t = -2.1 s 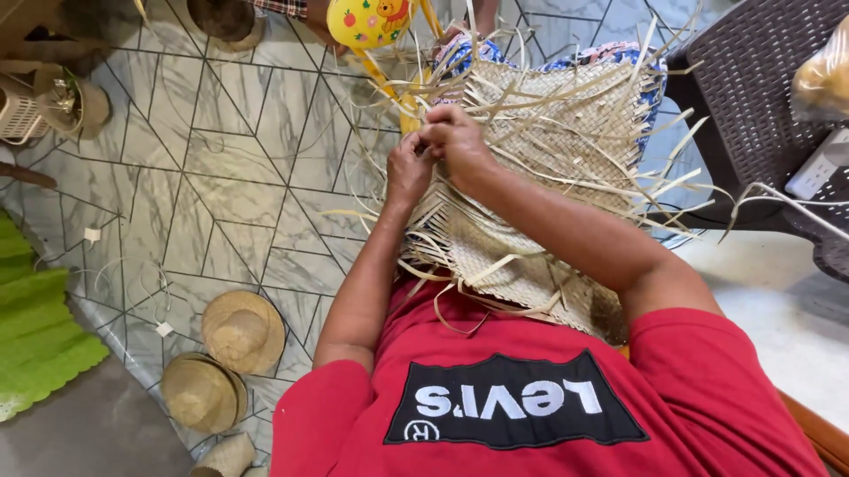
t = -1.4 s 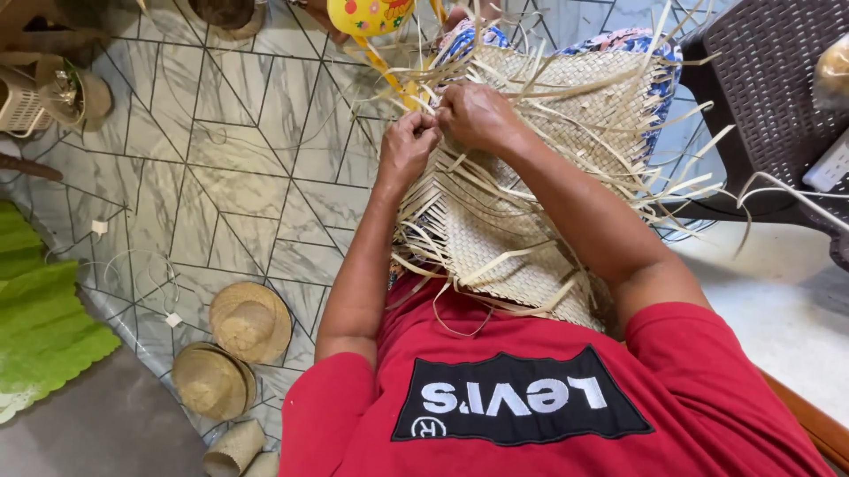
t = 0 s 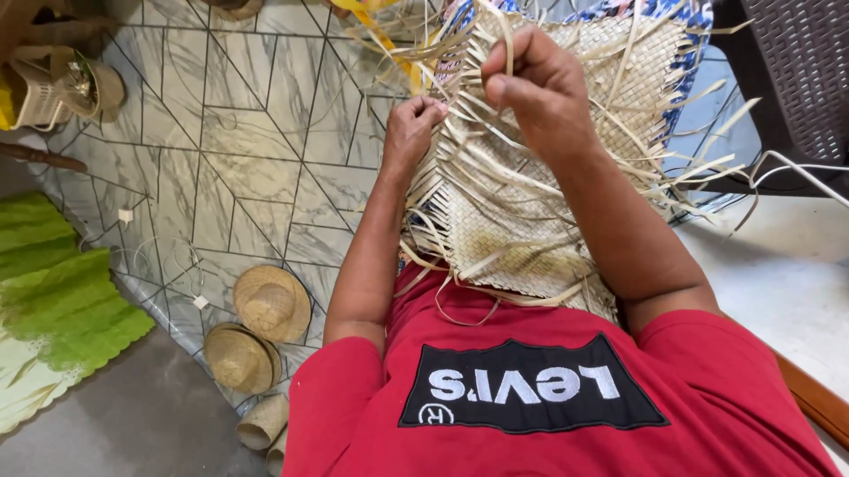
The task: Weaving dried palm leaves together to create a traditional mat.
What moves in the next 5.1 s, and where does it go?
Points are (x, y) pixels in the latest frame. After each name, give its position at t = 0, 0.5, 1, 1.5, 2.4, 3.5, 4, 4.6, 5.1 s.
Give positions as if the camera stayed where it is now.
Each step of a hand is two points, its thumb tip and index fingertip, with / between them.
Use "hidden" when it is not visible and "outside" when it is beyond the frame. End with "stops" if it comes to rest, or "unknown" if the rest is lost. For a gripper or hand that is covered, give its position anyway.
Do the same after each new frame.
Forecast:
left hand: (440, 111)/(444, 112) (446, 106)/(444, 112) (449, 110)/(446, 109) (443, 112)/(447, 113) (443, 96)/(448, 90) (464, 104)/(452, 96) (465, 106)/(451, 96) (460, 103)/(451, 106) (426, 89)/(439, 102)
right hand: (481, 88)/(483, 79) (456, 113)/(469, 121) (456, 60)/(454, 57) (443, 80)/(448, 77) (465, 112)/(480, 117) (467, 85)/(469, 82) (474, 90)/(474, 88) (390, 253)/(396, 234) (480, 104)/(478, 89)

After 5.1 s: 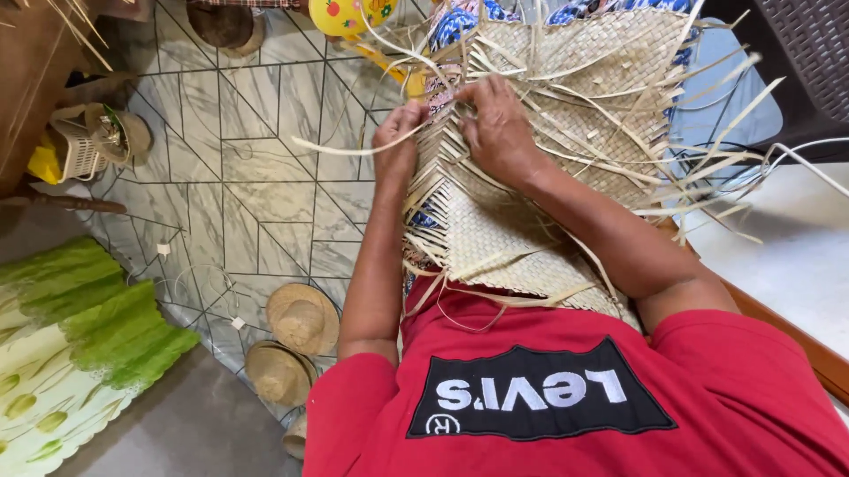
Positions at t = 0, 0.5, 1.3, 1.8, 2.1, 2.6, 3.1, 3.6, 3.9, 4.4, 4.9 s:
woven palm leaf mat: (547, 166) (547, 167) (549, 167) (550, 164) (547, 162) (547, 176) (532, 176) (541, 175) (540, 178) stops
left hand: (411, 105)/(427, 115) (359, 106)/(359, 99) (439, 119)/(438, 119) (436, 122)/(439, 121) (437, 121)/(442, 120) (444, 135)/(448, 134) (439, 148)/(438, 147) (443, 142)/(441, 136) (433, 140)/(433, 141) stops
right hand: (467, 113)/(462, 98) (453, 143)/(450, 124) (468, 148)/(482, 139) (498, 261)/(476, 220) (507, 308)/(464, 270) (562, 276)/(505, 270) (486, 214)/(459, 209) (474, 159)/(475, 155) (465, 125)/(455, 121) (464, 152)/(457, 134) (454, 128)/(461, 126)

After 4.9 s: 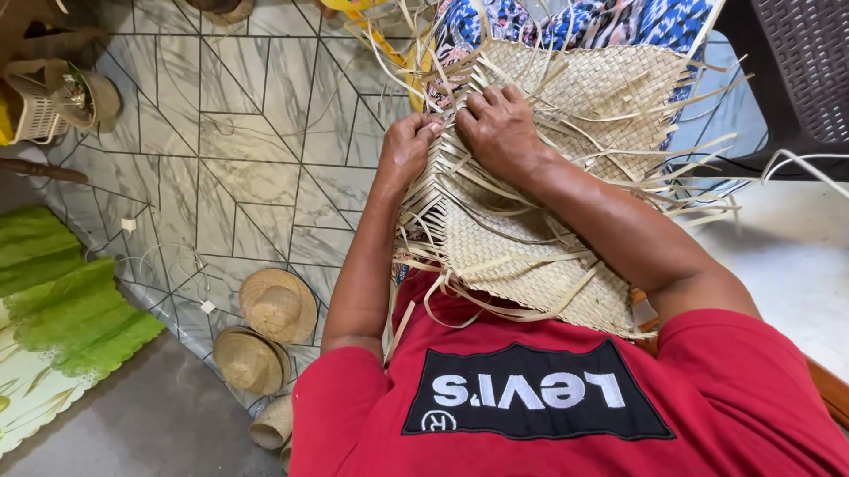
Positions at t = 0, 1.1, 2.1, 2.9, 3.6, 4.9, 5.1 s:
left hand: (436, 127)/(441, 127) (428, 127)/(435, 127) (446, 111)/(446, 118) (446, 113)/(444, 117) (450, 97)/(448, 106) (453, 89)/(446, 106) (448, 92)/(441, 100)
right hand: (461, 119)/(468, 117) (445, 107)/(448, 109) (458, 112)/(479, 126) (458, 75)/(462, 78) (466, 119)/(468, 117) (476, 116)/(490, 111) (466, 113)/(481, 116)

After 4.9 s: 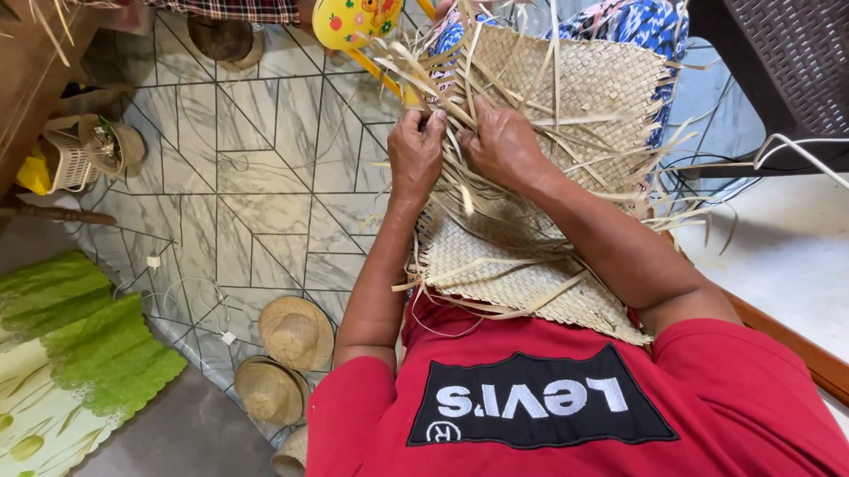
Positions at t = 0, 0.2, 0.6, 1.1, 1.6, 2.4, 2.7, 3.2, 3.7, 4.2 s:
left hand: (440, 114)/(436, 129) (436, 117)/(431, 124) (450, 124)/(437, 129) (437, 120)/(436, 122) (449, 124)/(437, 121) (449, 127)/(439, 118) (442, 119)/(439, 120) (445, 106)/(416, 78) (412, 109)/(384, 87) (442, 118)/(406, 77)
right hand: (466, 136)/(479, 131) (454, 135)/(468, 136) (434, 82)/(433, 90) (458, 111)/(466, 108) (509, 86)/(556, 16) (455, 116)/(449, 117) (456, 119)/(458, 121) (458, 122)/(450, 124) stops

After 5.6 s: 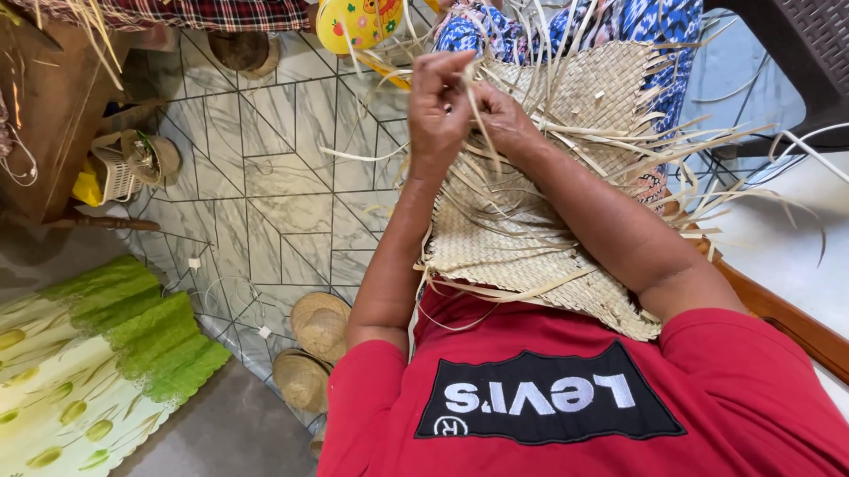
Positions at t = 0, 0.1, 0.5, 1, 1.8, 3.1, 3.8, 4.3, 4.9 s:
left hand: (471, 88)/(467, 58) (437, 82)/(416, 58) (249, 142)/(213, 138) (286, 139)/(250, 134) (429, 130)/(432, 126) (437, 131)/(437, 123) (434, 127)/(441, 136) (423, 125)/(432, 137) (406, 142)/(419, 153)
right hand: (462, 107)/(457, 101) (463, 117)/(456, 92) (463, 115)/(460, 84) (465, 112)/(460, 101) (459, 115)/(444, 109) (448, 138)/(458, 139) (471, 204)/(473, 157) (501, 211)/(485, 169) (495, 216)/(476, 184)

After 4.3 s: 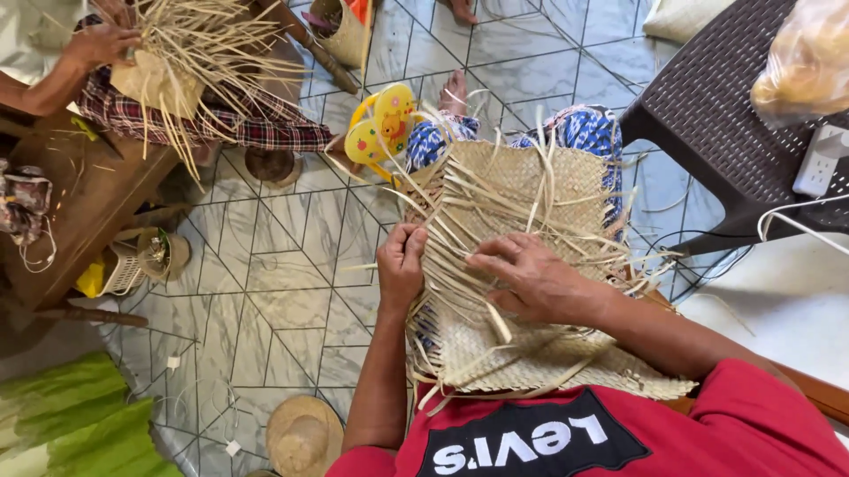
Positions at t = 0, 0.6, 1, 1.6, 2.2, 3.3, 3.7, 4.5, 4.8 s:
woven palm leaf mat: (520, 268) (515, 273) (500, 269) (489, 257) (498, 252) (491, 284) (499, 275) (508, 268) (513, 267)
left hand: (420, 229)/(427, 238) (407, 241)/(417, 250) (398, 239)/(406, 242) (394, 232)/(401, 236) (406, 230)/(410, 234) (417, 258)/(409, 248) (411, 258)/(414, 258) (422, 248)/(422, 250) (423, 247)/(425, 251)
right hand: (485, 298)/(471, 264) (480, 303)/(464, 276) (543, 382)/(502, 373) (556, 402)/(524, 398) (514, 343)/(473, 282) (422, 260)/(413, 250) (383, 298)/(384, 277) (455, 221)/(449, 215) (435, 230)/(433, 231)

